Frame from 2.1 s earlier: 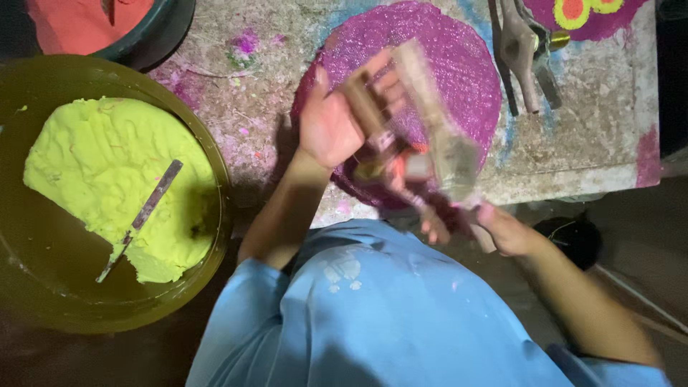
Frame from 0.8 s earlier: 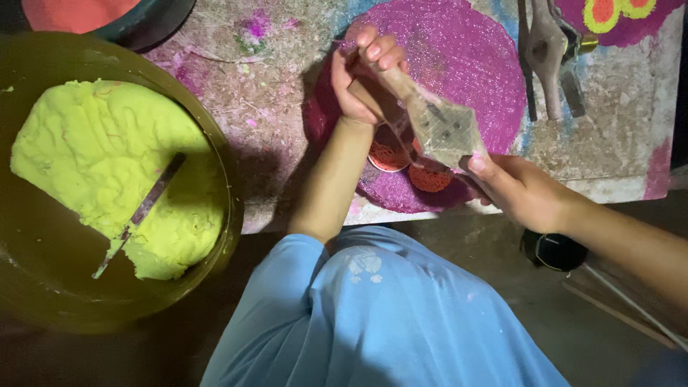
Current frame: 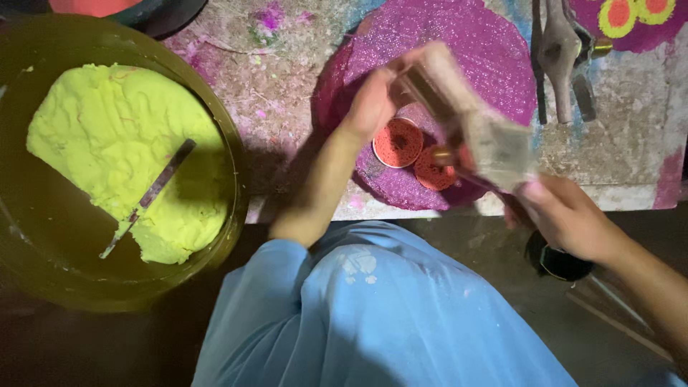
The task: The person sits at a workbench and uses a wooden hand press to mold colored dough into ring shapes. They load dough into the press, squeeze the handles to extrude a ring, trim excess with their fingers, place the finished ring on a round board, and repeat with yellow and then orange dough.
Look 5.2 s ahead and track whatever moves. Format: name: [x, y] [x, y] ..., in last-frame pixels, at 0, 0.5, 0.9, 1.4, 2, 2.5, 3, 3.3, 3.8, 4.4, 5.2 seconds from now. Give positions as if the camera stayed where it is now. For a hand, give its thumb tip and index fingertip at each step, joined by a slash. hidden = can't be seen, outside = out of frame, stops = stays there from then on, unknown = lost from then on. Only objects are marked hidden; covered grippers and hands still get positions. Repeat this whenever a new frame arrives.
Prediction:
wooden hand press with brass barrel: [478, 140] [570, 169] [582, 171] [583, 177] [595, 178] [591, 174] [597, 178] [594, 166] [589, 162] [461, 95] [395, 52]
round purple board: [432, 102] [432, 102] [432, 102] [432, 102] [441, 67] [427, 66] stops
thin white guide ring: [398, 143] [405, 148] [411, 152] [455, 156] [455, 156] [455, 156] [450, 136] [433, 129] [393, 80] [378, 85] [378, 85]
left hand: [402, 83]/[430, 53] [389, 170]/[409, 109] [392, 178]/[410, 114] [397, 164]/[392, 114] [343, 94]/[346, 86] [388, 119]/[389, 88] [413, 147]/[428, 83] [408, 154]/[420, 84] [395, 114]/[379, 34] [354, 22]/[372, 5] [292, 1]/[318, 1]
right hand: [528, 185]/[504, 203] [602, 237]/[520, 197] [611, 240]/[531, 195] [607, 244]/[529, 200] [612, 240]/[536, 199] [607, 240]/[540, 193] [608, 240]/[540, 196] [605, 231]/[539, 191] [602, 223]/[537, 184] [508, 123]/[460, 143] [437, 62]/[446, 104]

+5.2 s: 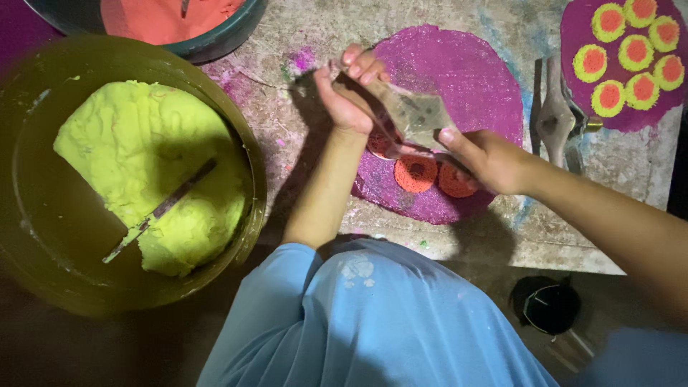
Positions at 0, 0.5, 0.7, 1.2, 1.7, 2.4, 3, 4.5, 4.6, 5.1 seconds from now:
wooden hand press with brass barrel: [409, 116] [397, 103] [409, 115] [540, 97] [584, 172] [567, 180] [496, 150] [452, 88] [467, 85] [454, 310]
thin white guide ring: [387, 139] [387, 139] [387, 139] [392, 135] [392, 83] [389, 130] [402, 142] stops
left hand: [324, 62]/[346, 66] [314, 38]/[335, 48] [333, 56]/[349, 67] [391, 155]/[394, 90] [389, 101]/[372, 38] [383, 162]/[387, 150] [414, 133]/[420, 103] [398, 97]/[386, 83] [414, 121]/[397, 87] [437, 330]/[457, 290]
right hand: [444, 132]/[448, 164] [428, 123]/[436, 147] [440, 128]/[455, 166] [569, 136]/[523, 138] [598, 227]/[538, 202] [574, 232]/[515, 214] [519, 197]/[483, 207] [477, 125]/[472, 137] [481, 134]/[477, 136] [507, 323]/[505, 269]

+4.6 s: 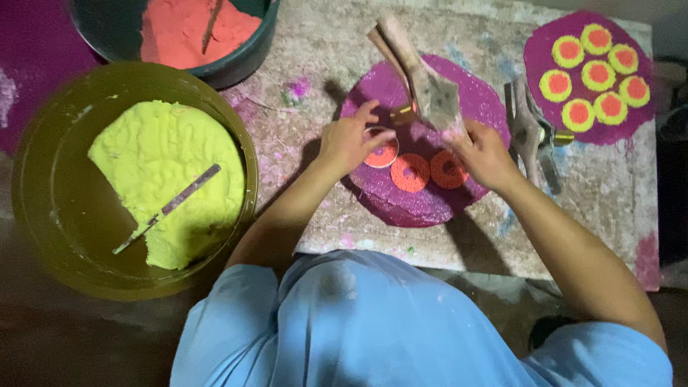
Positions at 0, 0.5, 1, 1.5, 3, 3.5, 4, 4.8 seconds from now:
wooden hand press with brass barrel: [430, 97] [404, 269] [312, 215] [327, 160] [250, 148] [258, 133] [278, 123] [266, 85]
partial orange dough ring: [380, 154] [380, 154] [380, 154] hidden [378, 156] [385, 143] [394, 131] [304, 117]
left hand: [389, 131]/[375, 105] [385, 284]/[406, 250] [257, 194]/[266, 197] [309, 203]/[316, 191] [254, 186]/[254, 185] [266, 168]/[264, 163] [286, 158]/[287, 140] [285, 106]/[269, 76]
right hand: [445, 137]/[446, 142] [453, 279]/[452, 233] [423, 267]/[438, 239] [386, 155]/[381, 127] [382, 161]/[380, 152] [388, 152]/[391, 135] [402, 129]/[402, 127] [317, 115]/[309, 96]

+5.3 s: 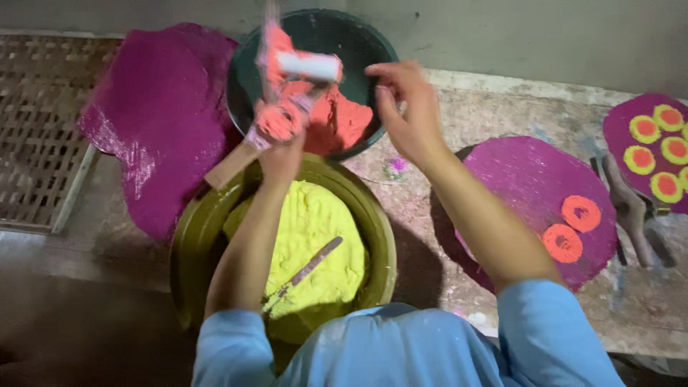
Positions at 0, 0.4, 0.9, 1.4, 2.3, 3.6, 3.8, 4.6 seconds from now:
wooden hand press with brass barrel: [279, 108] [248, 95] [224, 116] [233, 103] [413, 178] [391, 133] [389, 159] [424, 126]
flat spatula with orange dough stains: [333, 114] [330, 120] [327, 127] [324, 134] [437, 187] [435, 178] [517, 129] [465, 136]
left hand: [306, 125]/[279, 104] [271, 106]/[269, 113] [250, 115]/[239, 109] [260, 102]/[248, 93] [419, 190]/[414, 152] [391, 159]/[389, 135] [383, 192]/[389, 174] [431, 157]/[434, 153]
right hand: [375, 105]/[367, 88] [346, 99]/[352, 97] [285, 107]/[279, 102] [331, 136]/[328, 136] [458, 200]/[456, 198] [480, 206]/[469, 184] [555, 162]/[551, 134] [479, 168]/[481, 147]

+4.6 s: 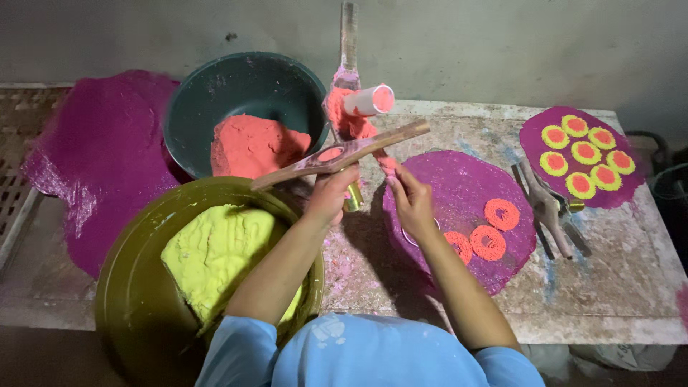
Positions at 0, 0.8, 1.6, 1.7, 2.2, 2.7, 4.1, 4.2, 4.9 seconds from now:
wooden hand press with brass barrel: [344, 145] [314, 160] [330, 197] [329, 198] [298, 172] [264, 153] [521, 243] [536, 242] [475, 212]
flat spatula with orange dough stains: [376, 151] [373, 203] [341, 207] [338, 208] [320, 187] [299, 194] [276, 155] stops
left hand: [354, 172]/[356, 168] [318, 184]/[301, 132] [327, 207]/[334, 188] [332, 210]/[339, 197] [306, 175]/[286, 151] [272, 165]/[243, 135] [485, 273]/[504, 241] [487, 266]/[516, 235] [403, 180]/[411, 160]
right hand: [391, 177]/[389, 158] [405, 220]/[393, 212] [385, 222]/[377, 204] [365, 223]/[361, 209] [345, 213]/[331, 184] [334, 215]/[321, 194] [615, 296]/[546, 247] [623, 285]/[536, 266] [535, 225]/[512, 246]

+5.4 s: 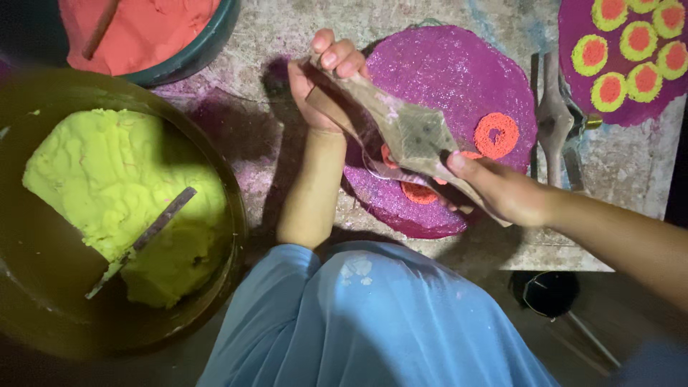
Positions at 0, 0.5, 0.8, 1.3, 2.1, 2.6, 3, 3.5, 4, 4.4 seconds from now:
wooden hand press with brass barrel: [406, 134] [424, 121] [396, 127] [535, 143] [584, 183] [581, 203] [559, 207] [442, 193] [414, 149] [425, 129]
round purple board: [441, 129] [441, 129] [441, 129] [441, 129] [441, 129] [451, 146] stops
thin white guide ring: [384, 158] [384, 158] [384, 158] [384, 158] [392, 113] [388, 138] [393, 153] [395, 161] stops
left hand: [307, 57]/[319, 56] [326, 46]/[353, 36] [308, 42]/[325, 47] [397, 142]/[389, 75] [387, 146]/[374, 70] [365, 162]/[350, 126] [386, 180]/[387, 175] [353, 99]/[415, 72] [322, 70]/[341, 81] [340, 53]/[355, 62]
right hand: [460, 158]/[437, 177] [465, 155]/[458, 180] [438, 158]/[437, 189] [587, 189]/[532, 189] [607, 251]/[536, 212] [601, 266]/[535, 235] [576, 271]/[518, 231] [488, 199]/[450, 222] [451, 168]/[451, 204] [456, 157]/[460, 176]

